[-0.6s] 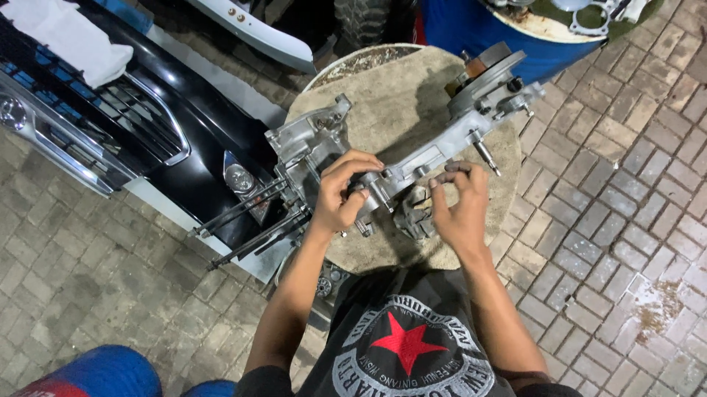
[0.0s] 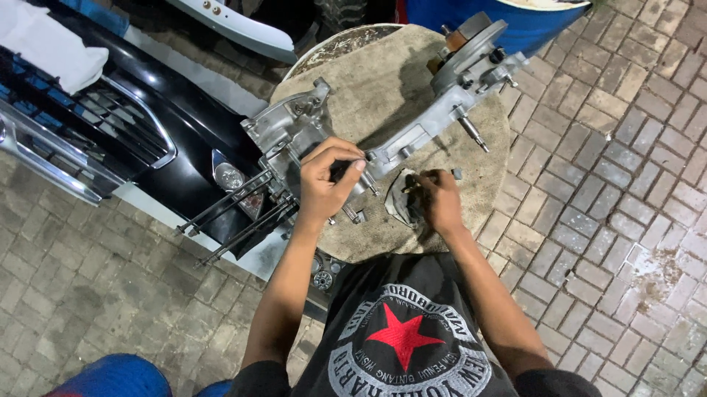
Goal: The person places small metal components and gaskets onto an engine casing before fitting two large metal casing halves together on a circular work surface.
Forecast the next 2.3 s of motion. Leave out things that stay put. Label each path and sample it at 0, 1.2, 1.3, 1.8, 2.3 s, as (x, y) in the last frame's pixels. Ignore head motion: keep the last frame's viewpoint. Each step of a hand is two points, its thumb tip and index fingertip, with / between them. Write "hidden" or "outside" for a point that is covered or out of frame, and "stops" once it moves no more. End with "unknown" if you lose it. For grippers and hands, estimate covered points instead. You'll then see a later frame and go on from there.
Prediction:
small grey sandpaper strip: (422, 185) (419, 206) (419, 206) (417, 205) (430, 207)
left hand: (363, 160)/(362, 161) (410, 211)/(413, 217) (409, 210)/(412, 216) (412, 216)/(405, 225) (424, 224)/(432, 229)
right hand: (416, 195)/(415, 178) (422, 209)/(420, 211) (423, 211)/(422, 221) (424, 201)/(422, 226) (438, 184)/(431, 206)

